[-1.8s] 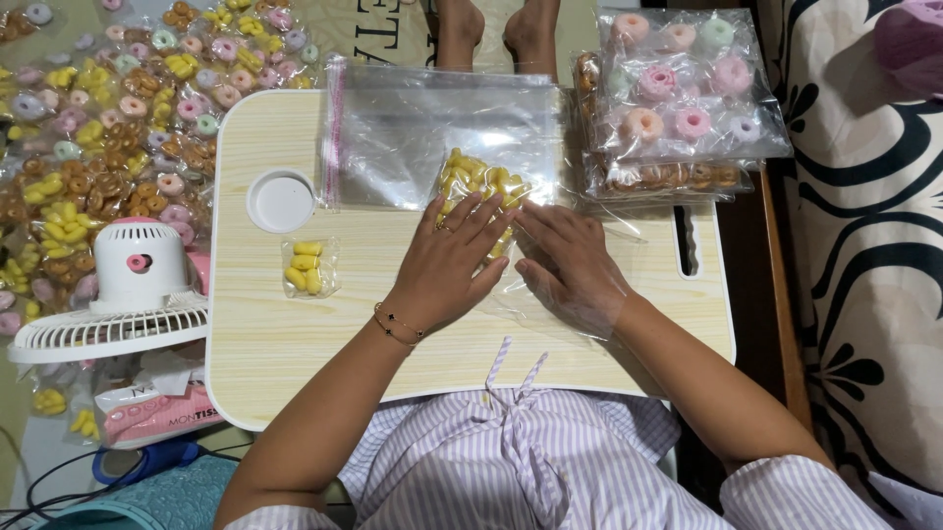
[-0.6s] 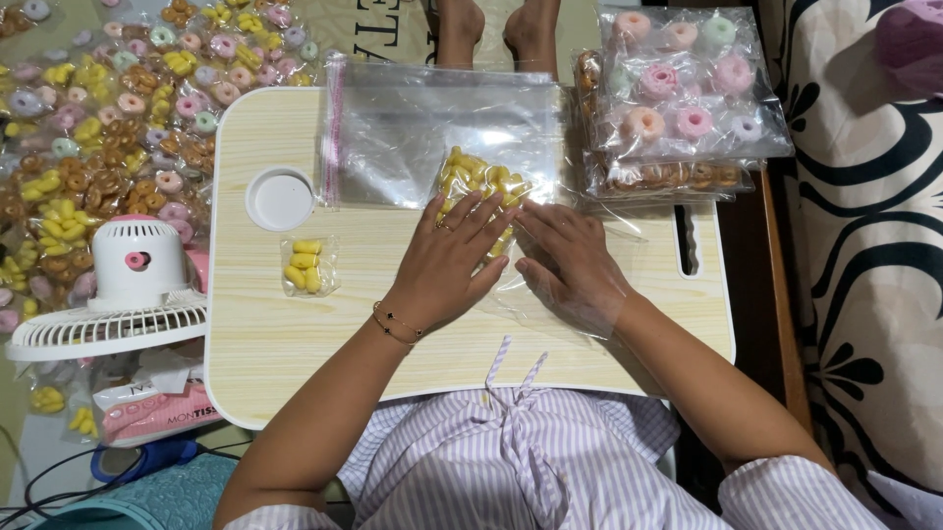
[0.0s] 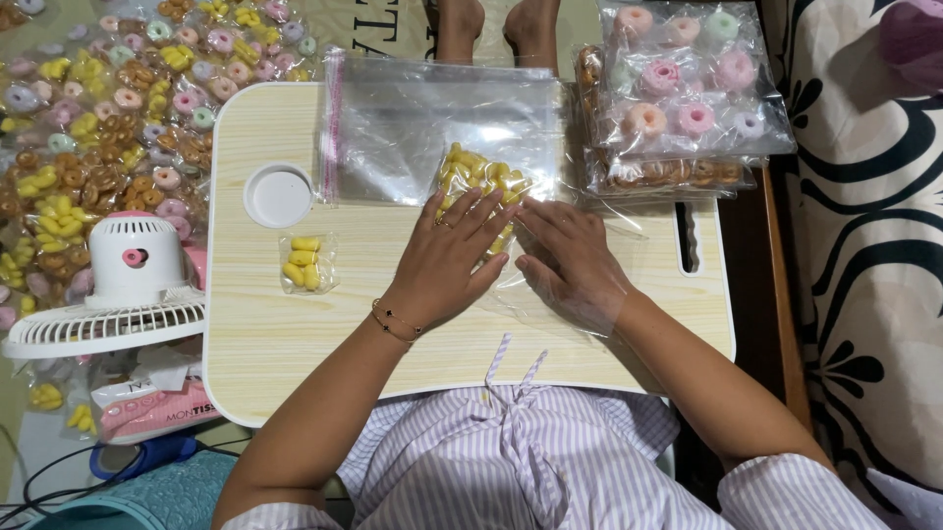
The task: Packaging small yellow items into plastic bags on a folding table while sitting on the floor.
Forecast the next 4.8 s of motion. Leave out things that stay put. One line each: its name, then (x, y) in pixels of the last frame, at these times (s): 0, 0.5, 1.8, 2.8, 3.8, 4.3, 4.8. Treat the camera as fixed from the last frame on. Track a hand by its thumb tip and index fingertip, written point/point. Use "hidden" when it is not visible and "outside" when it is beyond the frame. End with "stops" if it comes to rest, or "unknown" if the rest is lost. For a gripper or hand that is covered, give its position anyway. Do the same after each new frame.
clear plastic bag of yellow packets: (516, 233) (515, 232) (516, 233) (508, 242) (491, 242) stops
left hand: (506, 258)/(515, 207) (506, 258)/(515, 205) (508, 259)/(515, 208) (498, 249)/(515, 206) (15, 218)/outside (56, 253)/(38, 211) outside
right hand: (518, 264)/(514, 210) (516, 263)/(514, 212) (533, 270)/(515, 240) (741, 234)/(717, 233) (712, 210)/(719, 231) unknown

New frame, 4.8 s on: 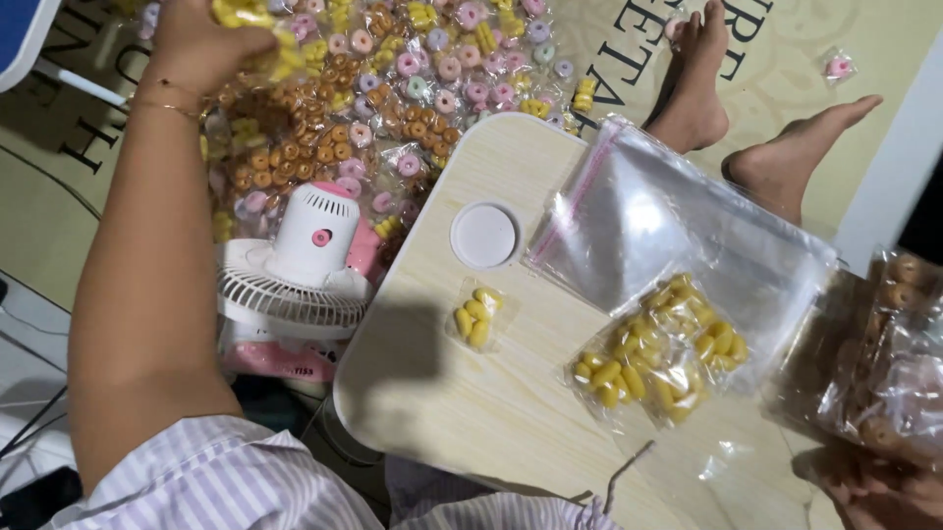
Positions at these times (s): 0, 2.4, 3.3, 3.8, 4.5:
small packet of yellow pieces: hidden hidden (504, 248) (456, 284) (673, 489)
small packet of yellow pieces: hidden hidden (519, 224) (476, 253) (501, 262)
left hand: (271, 55)/(258, 9) (240, 138)/(229, 138) (505, 281)/(533, 196) (477, 310)/(464, 251) (660, 500)/(661, 486)

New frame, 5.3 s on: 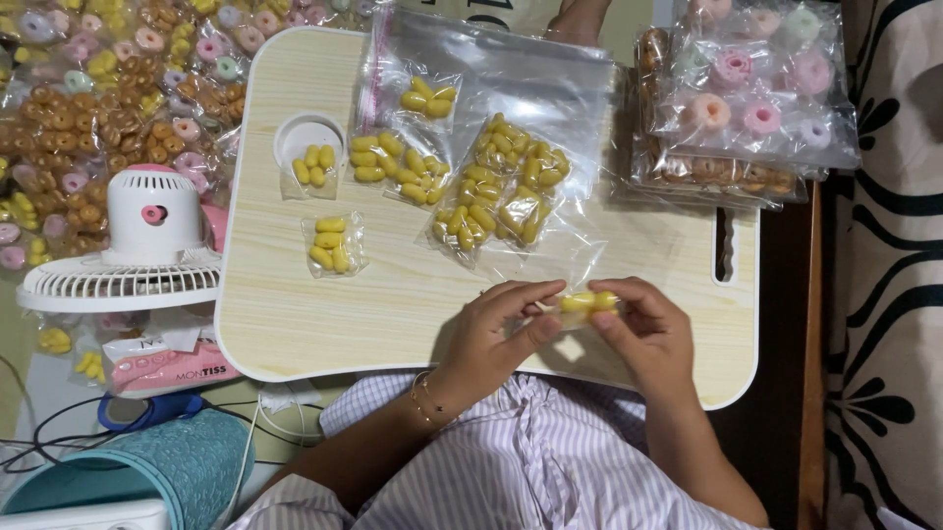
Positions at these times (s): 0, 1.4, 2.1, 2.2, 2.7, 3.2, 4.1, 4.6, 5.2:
clear plastic bag of yellow packets: (525, 224) (556, 227) (542, 233) (542, 230) (546, 240) (545, 244) stops
small packet of yellow pieces: (585, 305) (602, 312) (574, 296) (561, 296) (536, 282) (525, 282) (527, 280) (523, 281) (525, 291)
left hand: (563, 325)/(565, 287) (506, 229)/(515, 186) (504, 241)/(515, 193) (504, 239)/(515, 191) (500, 249)/(518, 197) (508, 247)/(523, 207) (511, 257)/(528, 216) (511, 256)/(528, 216) (502, 252)/(526, 216)
right hand: (595, 313)/(601, 280) (608, 326)/(604, 294) (591, 322)/(582, 281) (581, 320)/(564, 288) (553, 294)/(552, 279) (550, 301)/(536, 276) (543, 310)/(536, 274) (547, 308)/(538, 278) (556, 305)/(534, 288)

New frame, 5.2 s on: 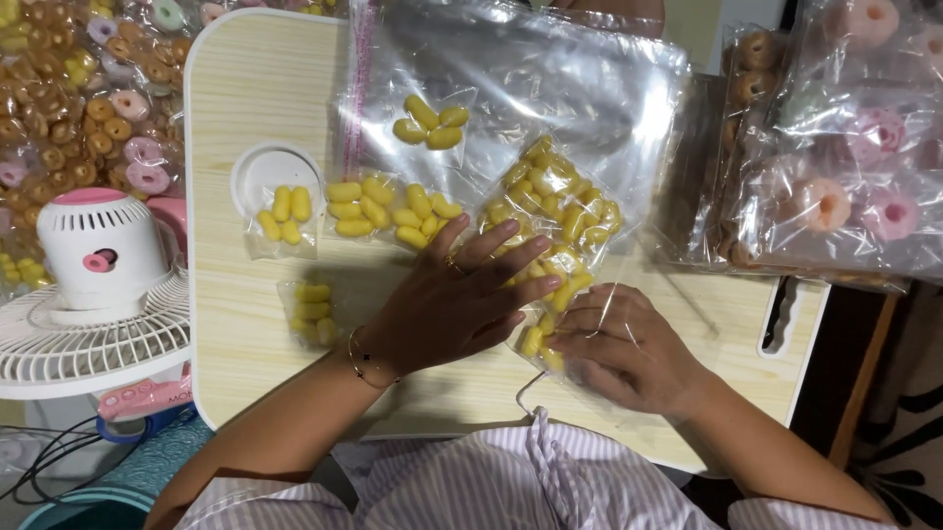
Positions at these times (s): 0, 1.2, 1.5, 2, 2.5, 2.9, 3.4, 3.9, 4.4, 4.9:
small packet of yellow pieces: (542, 343) (535, 326) (534, 325) (529, 324) (526, 315) hidden hidden hidden hidden hidden
left hand: (518, 305)/(553, 274) (521, 318)/(550, 276) (524, 324)/(551, 277) (519, 341)/(548, 281) (525, 342)/(551, 278) (532, 327)/(553, 272) (554, 302)/(586, 243) (552, 305)/(587, 247) (555, 297)/(584, 248) (562, 300)/(591, 256)
right hand: (578, 364)/(553, 343) (553, 373)/(547, 349) (553, 374)/(543, 348) (554, 377)/(540, 354) (561, 358)/(550, 332) (552, 364)/(542, 308) (593, 333)/(596, 306) (574, 338)/(578, 279) (570, 339)/(566, 294) (559, 374)/(547, 330)

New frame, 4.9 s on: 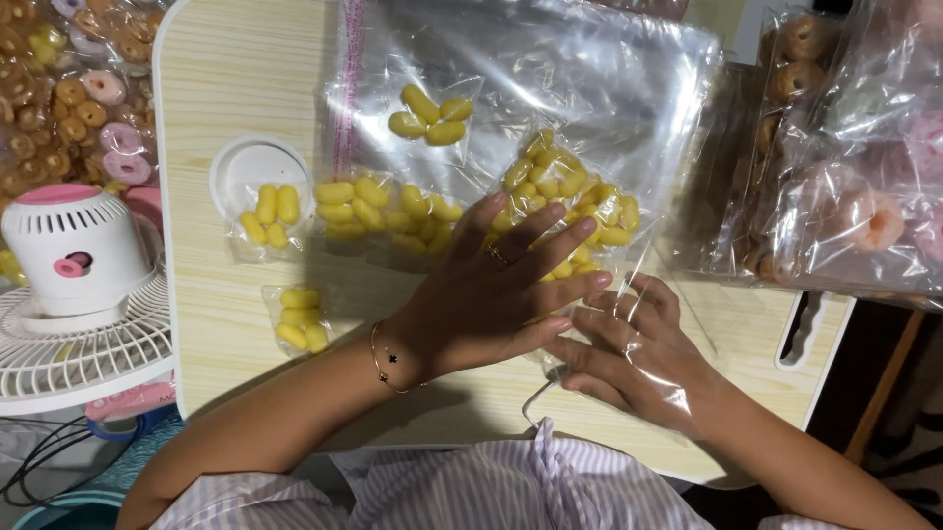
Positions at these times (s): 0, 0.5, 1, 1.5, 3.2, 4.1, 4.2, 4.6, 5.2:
clear plastic bag of yellow packets: (572, 262) (575, 258) (569, 266) (564, 275) (573, 315) stops
small packet of yellow pieces: (430, 115) (430, 115) (430, 115) (430, 115) (470, 134) (688, 214) (691, 198) (665, 169) (645, 171)
left hand: (567, 312)/(599, 267) (571, 324)/(603, 267) (565, 322)/(602, 249) (579, 332)/(602, 254) (477, 172)/(464, 82) (676, 264)/(664, 248) (682, 263)/(673, 228) (666, 222)/(680, 178) (641, 196)/(651, 117)
right hand: (565, 385)/(552, 339) (589, 351)/(596, 296) (580, 346)/(625, 261) (619, 394)/(612, 310) (842, 408)/(846, 339) (737, 253)/(729, 187) (734, 237)/(734, 170) (747, 213)/(758, 226) (710, 208)/(714, 133)

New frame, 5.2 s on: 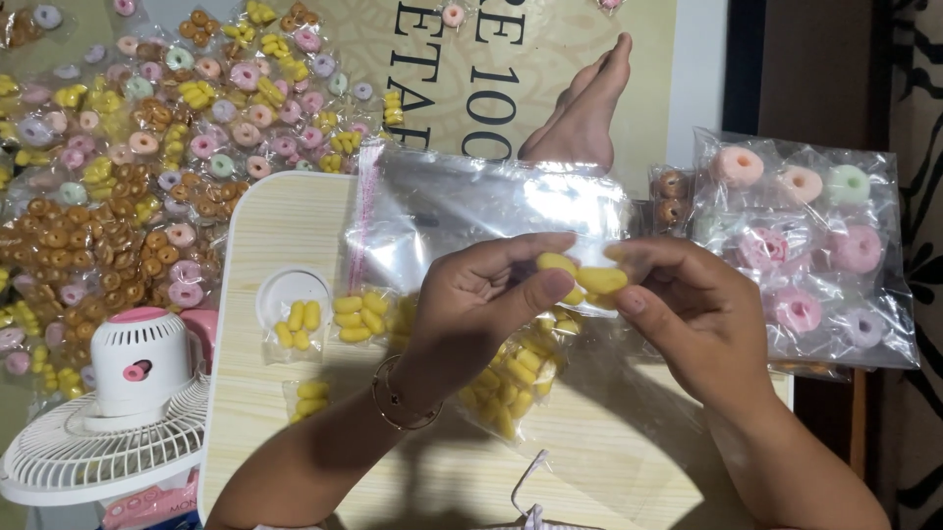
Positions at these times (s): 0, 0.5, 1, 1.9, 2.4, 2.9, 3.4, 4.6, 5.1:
clear plastic bag of yellow packets: (536, 386) (536, 386) (536, 386) (536, 386) (529, 359) (518, 356) (522, 356) (521, 363) (520, 365)
small packet of yellow pieces: (581, 278) (580, 280) (596, 290) (712, 301) (711, 438) (612, 427) (617, 420) (609, 437) (601, 438)
left hand: (562, 292)/(569, 244) (563, 313)/(574, 249) (583, 341)/(583, 238) (629, 412)/(627, 295) (571, 387)/(574, 318) (493, 350)/(504, 312) (511, 373)/(516, 322) (499, 363)/(512, 324) (493, 360)/(506, 328)
right hand: (622, 303)/(618, 253) (619, 297)/(615, 263) (621, 308)/(620, 277) (724, 337)/(733, 282) (732, 452)/(751, 401) (631, 457)/(637, 410) (642, 438)/(649, 411) (619, 446)/(609, 396) (622, 439)/(607, 434)

